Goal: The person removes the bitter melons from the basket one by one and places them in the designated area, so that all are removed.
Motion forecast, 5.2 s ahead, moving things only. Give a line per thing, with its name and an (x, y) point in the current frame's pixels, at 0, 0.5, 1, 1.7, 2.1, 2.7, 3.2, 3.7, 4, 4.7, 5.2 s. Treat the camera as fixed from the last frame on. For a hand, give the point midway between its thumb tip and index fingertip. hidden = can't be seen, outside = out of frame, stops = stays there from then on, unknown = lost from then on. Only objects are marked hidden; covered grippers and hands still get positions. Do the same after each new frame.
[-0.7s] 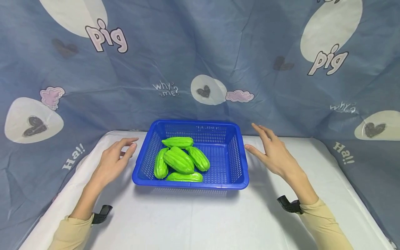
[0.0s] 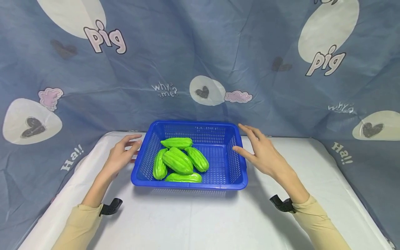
left hand: (137, 138) (138, 141) (138, 147) stops
right hand: (233, 135) (225, 139) (217, 142) (204, 146) (199, 142) (194, 143) (194, 145) (192, 149) (190, 151) (189, 154) (189, 149)

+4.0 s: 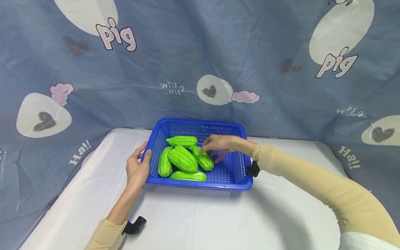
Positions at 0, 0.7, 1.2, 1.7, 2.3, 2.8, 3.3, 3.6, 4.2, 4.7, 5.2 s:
green bitter melon: (204, 158) (203, 159) (204, 155) (203, 154) (216, 146) (236, 135) (253, 126) (259, 129) (257, 137) (254, 142) (253, 144)
right hand: (196, 150) (194, 153) (195, 148) (195, 146) (210, 139) (231, 129) (249, 121) (255, 124) (252, 133) (249, 139) (247, 141)

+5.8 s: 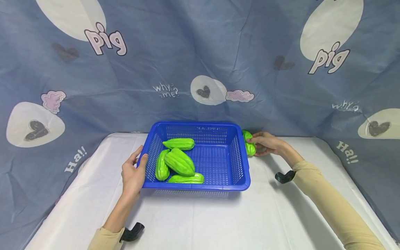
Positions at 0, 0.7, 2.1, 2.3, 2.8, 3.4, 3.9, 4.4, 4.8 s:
right hand: (245, 139) (247, 140) (230, 128) (223, 132) (206, 141) (190, 149) (180, 150) (176, 150) (174, 153)

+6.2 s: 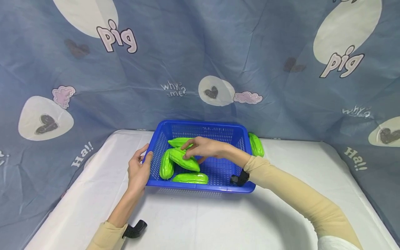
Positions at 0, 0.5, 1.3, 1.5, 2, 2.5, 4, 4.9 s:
green bitter melon: (184, 160) (188, 155) (216, 139) (224, 137) (242, 134) (254, 140) (270, 145) (268, 149)
right hand: (178, 154) (184, 147) (215, 131) (224, 129) (240, 127) (254, 132) (269, 139) (269, 142)

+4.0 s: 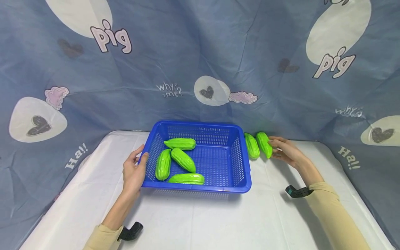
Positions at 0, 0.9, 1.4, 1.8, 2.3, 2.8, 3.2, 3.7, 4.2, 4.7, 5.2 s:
right hand: (265, 139) (264, 142) (264, 142) (267, 138) (261, 126) (244, 124) (224, 124) (196, 129) (190, 137) (182, 147) (180, 152)

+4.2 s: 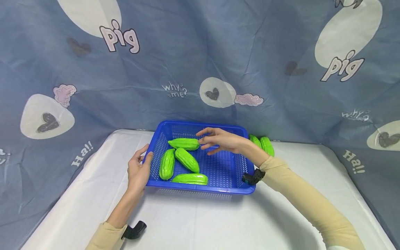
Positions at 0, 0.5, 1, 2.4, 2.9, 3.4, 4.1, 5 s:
green bitter melon: (187, 160) (187, 160) (187, 160) (187, 158) (185, 154) (191, 145) (210, 140) (241, 138)
right hand: (195, 138) (187, 147) (184, 152) (183, 153) (183, 150) (191, 140) (210, 135) (243, 134)

